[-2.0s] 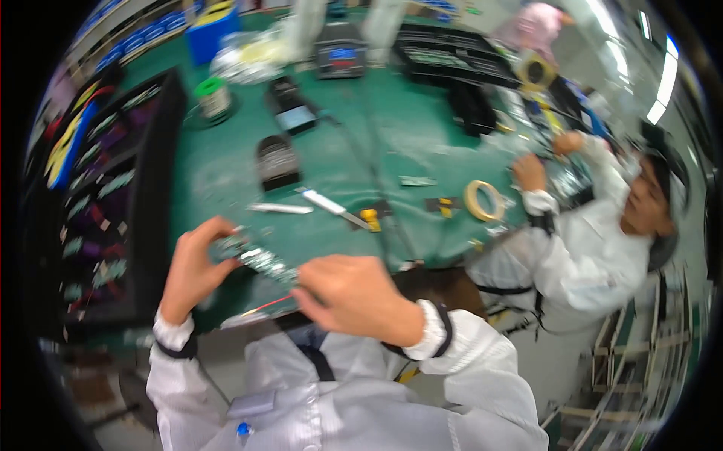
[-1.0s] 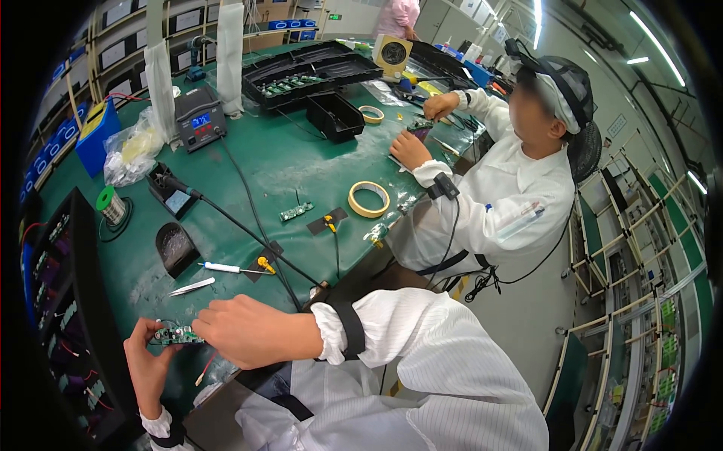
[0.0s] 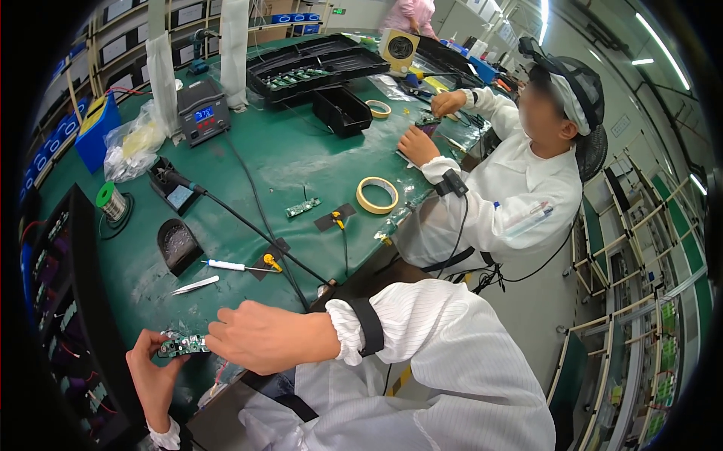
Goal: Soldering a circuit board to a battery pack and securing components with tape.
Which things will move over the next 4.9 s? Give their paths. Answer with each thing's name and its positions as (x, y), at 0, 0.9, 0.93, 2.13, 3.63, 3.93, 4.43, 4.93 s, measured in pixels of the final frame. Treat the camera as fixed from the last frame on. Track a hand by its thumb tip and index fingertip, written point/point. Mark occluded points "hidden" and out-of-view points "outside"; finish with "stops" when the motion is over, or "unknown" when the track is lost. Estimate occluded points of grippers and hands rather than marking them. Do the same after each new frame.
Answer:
long green circuit board: (188, 345) (190, 345) (190, 345) (195, 343) (180, 345) (180, 345) (187, 349) (151, 334)
left hand: (183, 358)/(162, 346) (182, 360)/(164, 347) (182, 360)/(164, 346) (187, 356)/(168, 341) (182, 389)/(148, 347) (187, 374)/(169, 331) (192, 364)/(189, 337) (172, 352)/(163, 321)
right hand: (236, 350)/(234, 339) (233, 350)/(229, 336) (233, 350)/(229, 337) (275, 316)/(268, 304) (361, 108)/(365, 104) (340, 128)/(333, 121) (220, 363)/(201, 333) (220, 354)/(207, 334)

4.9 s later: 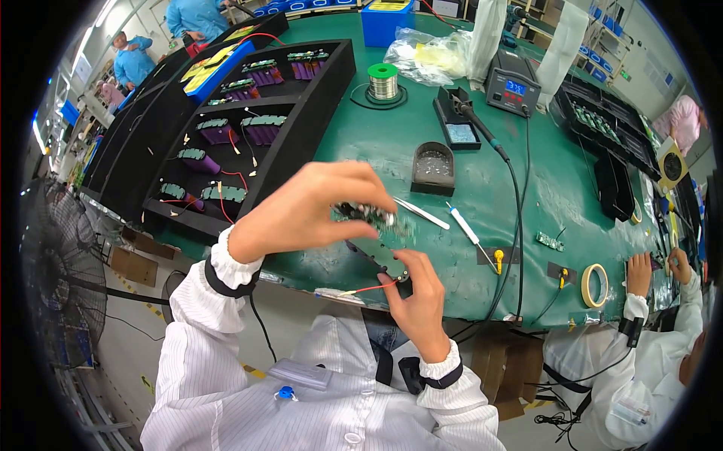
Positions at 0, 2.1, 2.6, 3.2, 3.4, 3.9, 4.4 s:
long green circuit board: (376, 219) (304, 197) (306, 197) (300, 199) (303, 200) stops
left hand: (364, 243)/(388, 217) (309, 209)/(325, 179) (311, 207)/(323, 180) (299, 207)/(316, 180) (300, 206)/(318, 181) (298, 212)/(310, 183) (293, 210)/(304, 179)
right hand: (385, 277)/(396, 255) (412, 290)/(407, 253) stops

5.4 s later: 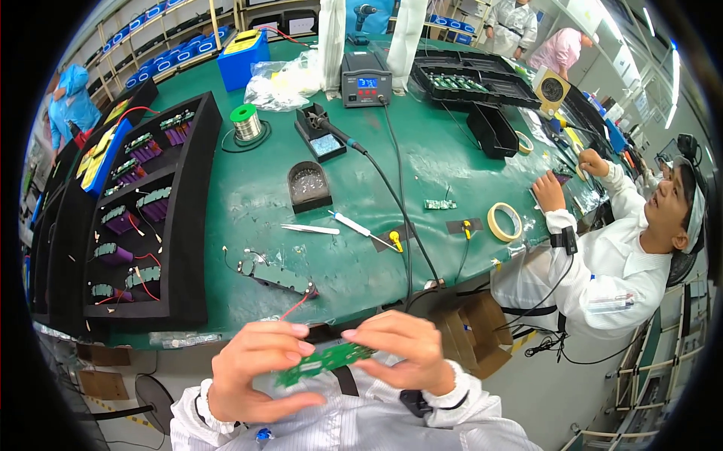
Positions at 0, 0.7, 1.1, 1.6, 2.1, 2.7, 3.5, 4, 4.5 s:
long green circuit board: (325, 361) (391, 346) (368, 336) (370, 330) (376, 325) (378, 318) (382, 326) stops
small green circuit board with black wire: (439, 204) (439, 204) (446, 244) (453, 313) (460, 326) (457, 318) (400, 322) stops
left hand: (329, 397)/(303, 367) (380, 369)/(380, 335) (366, 348)/(377, 318) (373, 345)/(375, 311) (378, 343)/(383, 304) (385, 340)/(379, 297) (394, 354)/(382, 309) stops
right hand: (352, 361)/(349, 334) (444, 234)/(440, 211) (455, 206)/(447, 195) (466, 308)/(484, 292) (481, 316)/(472, 282) (446, 334)/(456, 299) (401, 332)/(406, 311) (402, 329)/(406, 312) (407, 326)/(411, 312)

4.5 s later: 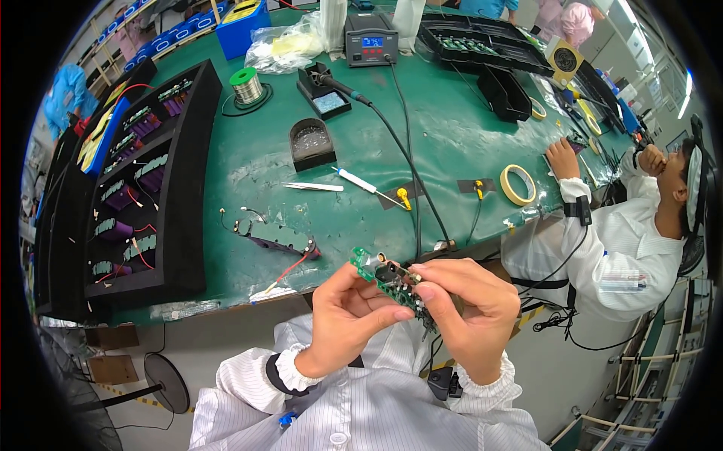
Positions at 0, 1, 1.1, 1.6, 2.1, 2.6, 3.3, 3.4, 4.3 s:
long green circuit board: (392, 288) (391, 284) (390, 283) (396, 275) (394, 260) (416, 312) (397, 320) (400, 320) (400, 343)
small green circuit board with black wire: (411, 278) (404, 284) (404, 283) (411, 282) (407, 267) (435, 308) (409, 316) (409, 316) (411, 339)
left hand: (403, 317)/(391, 268) (406, 312)/(393, 269) (406, 311)/(392, 267) (402, 295)/(385, 258) (401, 282)/(385, 252) (402, 320)/(397, 281) (390, 331)/(383, 311) (387, 327)/(384, 309) (387, 344)/(369, 329)
right hand: (416, 287)/(420, 270) (416, 301)/(416, 277) (418, 301)/(415, 277) (432, 302)/(420, 268) (416, 320)/(420, 281) (442, 316)/(448, 303) (421, 324)/(425, 307) (423, 328)/(430, 303) (403, 355)/(430, 337)

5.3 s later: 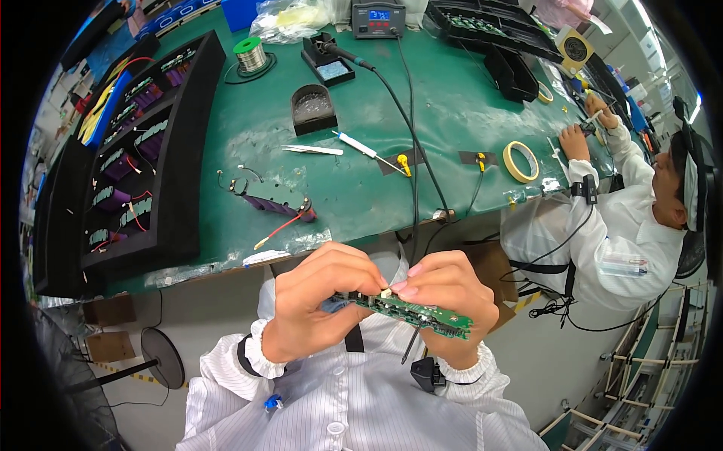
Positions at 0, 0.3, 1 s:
long green circuit board: (398, 311) (402, 298) (402, 276)
small green circuit board with black wire: (404, 301) (408, 290) (405, 267)
left hand: (378, 303)/(376, 288) (381, 296)/(377, 279) (365, 283)/(368, 261)
right hand: (388, 308)/(398, 288) (393, 301)/(402, 276) (436, 290)/(443, 259)

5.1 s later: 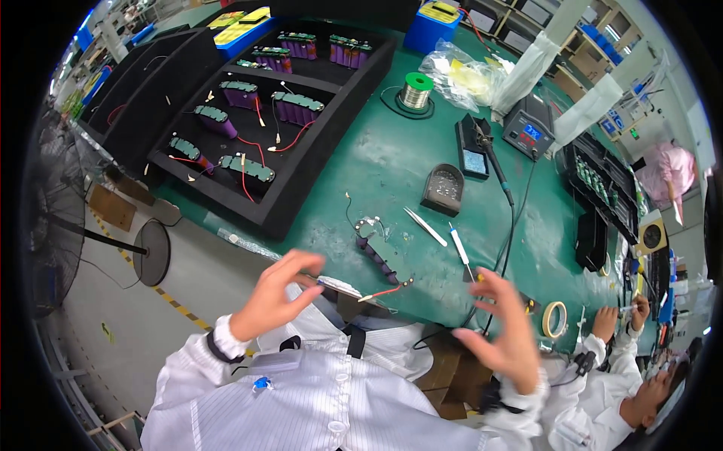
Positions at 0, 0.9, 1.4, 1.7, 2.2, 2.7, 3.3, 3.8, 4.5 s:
purple battery pack with red lead: (383, 255) (384, 253) (383, 254) (384, 254) (387, 246) (262, 192) (271, 134) (261, 128) (276, 132)
left hand: (319, 293)/(322, 265) (348, 233)/(351, 198) (326, 208)/(345, 199) (339, 237)/(344, 224) (321, 258)/(319, 239) (247, 185)/(259, 169) (265, 151)/(276, 133) (253, 134)/(264, 123) (270, 148)/(288, 126)
right hand: (458, 335)/(482, 270) (386, 289)/(402, 257) (387, 276)/(400, 258) (394, 275)/(404, 260) (408, 268)/(420, 250) (293, 206)/(284, 173) (400, 272)/(407, 250) (390, 270)/(394, 251) (405, 268)/(403, 258)

